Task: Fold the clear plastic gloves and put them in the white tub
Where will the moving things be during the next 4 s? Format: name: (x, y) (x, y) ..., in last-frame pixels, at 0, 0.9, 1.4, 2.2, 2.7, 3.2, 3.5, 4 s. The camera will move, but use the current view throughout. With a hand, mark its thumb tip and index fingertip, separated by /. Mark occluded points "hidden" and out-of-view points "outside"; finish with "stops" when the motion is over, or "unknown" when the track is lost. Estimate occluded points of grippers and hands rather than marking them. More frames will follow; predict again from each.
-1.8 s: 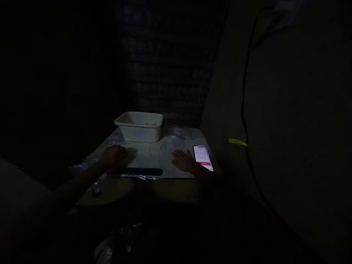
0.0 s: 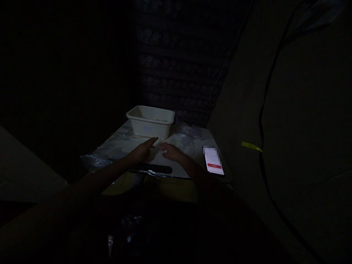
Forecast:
clear plastic glove: (157, 152) (157, 154) (158, 154) (161, 154) (166, 155) stops
left hand: (149, 152)/(158, 138) (155, 163)/(151, 167) (153, 168)/(146, 175) (153, 171)/(152, 173) (158, 178)/(164, 172) (154, 167)/(157, 156) (156, 176)/(161, 162) (154, 190)/(163, 171)
right hand: (164, 154)/(159, 145) (162, 145)/(161, 143) (162, 146)/(162, 145) (168, 146)/(167, 145) (175, 146)/(171, 145) (170, 149)/(171, 144) (173, 150)/(171, 144) (157, 160)/(157, 152)

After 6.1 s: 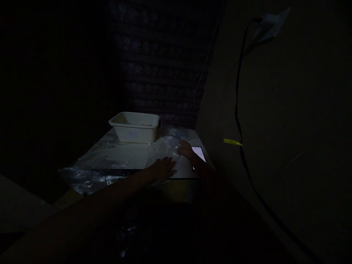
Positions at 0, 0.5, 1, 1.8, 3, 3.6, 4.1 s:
left hand: (175, 173)/(175, 163) (177, 171)/(176, 163) (156, 157)/(155, 153) (162, 163)/(164, 158) (165, 167)/(168, 158) (162, 169)/(166, 159) (160, 171)/(163, 160)
right hand: (177, 150)/(176, 143) (175, 150)/(174, 144) (168, 153)/(166, 148) (171, 162)/(169, 155) (176, 161)/(174, 156) (178, 156)/(175, 154) (180, 155)/(174, 152)

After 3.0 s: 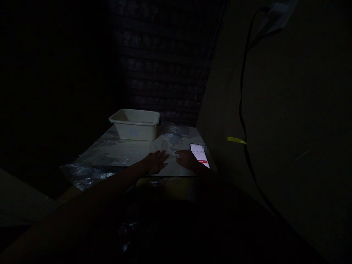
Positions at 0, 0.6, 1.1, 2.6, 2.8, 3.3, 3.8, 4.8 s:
right hand: (177, 159)/(175, 154) (179, 154)/(176, 151) (181, 152)/(175, 150) (172, 168)/(168, 160) (172, 169)/(167, 161) (174, 169)/(170, 162) (176, 171)/(171, 166) (172, 174)/(167, 168)

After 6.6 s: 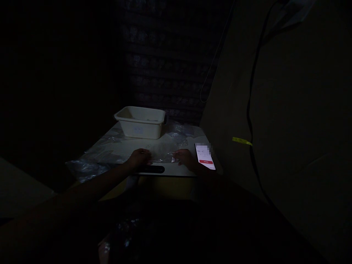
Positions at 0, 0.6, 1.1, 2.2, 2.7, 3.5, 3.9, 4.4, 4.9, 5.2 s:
clear plastic glove: (162, 154) (162, 153) (163, 153) (166, 154) (168, 154) (162, 155) (161, 155) (167, 155) (168, 148) (160, 149)
right hand: (173, 156)/(174, 157) (174, 156)/(174, 157) (174, 157)/(174, 157) (175, 157)/(176, 154) (181, 154)/(180, 154) (164, 157)/(165, 149) (168, 155)/(169, 148) (177, 148)/(176, 142) (187, 137)/(180, 137) (177, 140)/(165, 146)

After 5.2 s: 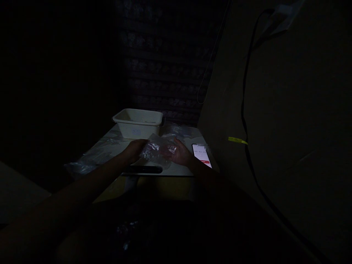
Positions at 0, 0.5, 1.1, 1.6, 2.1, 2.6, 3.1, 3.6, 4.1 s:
clear plastic glove: (158, 150) (157, 153) (159, 151) (161, 158) (162, 159) (158, 161) (158, 160) (161, 159) (162, 159)
left hand: (149, 142)/(150, 143) (153, 148)/(153, 149) (152, 152)/(153, 150) (149, 152)/(152, 153) (157, 167)/(156, 153) (156, 171)/(155, 156) (157, 171)/(155, 157) unknown
right hand: (175, 140)/(163, 146) (170, 146)/(165, 149) (171, 152)/(170, 149) (174, 153)/(171, 148) (171, 150)/(167, 144) (150, 163)/(153, 154) unknown

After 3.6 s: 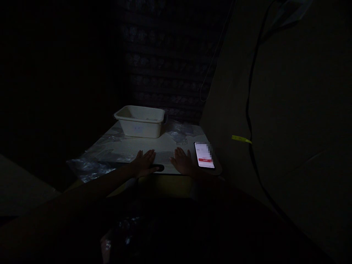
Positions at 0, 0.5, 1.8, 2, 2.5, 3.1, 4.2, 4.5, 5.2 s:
clear plastic glove: (162, 157) (163, 156) (161, 148) (163, 146) (164, 149) (165, 154) (162, 157) (160, 154) (157, 153)
right hand: (170, 159)/(174, 151) (170, 151)/(168, 150) (165, 146)/(167, 147) (164, 147)/(167, 147) (169, 148)/(167, 144) (170, 151)/(167, 145) (158, 160)/(159, 153) (167, 149)/(163, 149) (160, 150)/(157, 148)

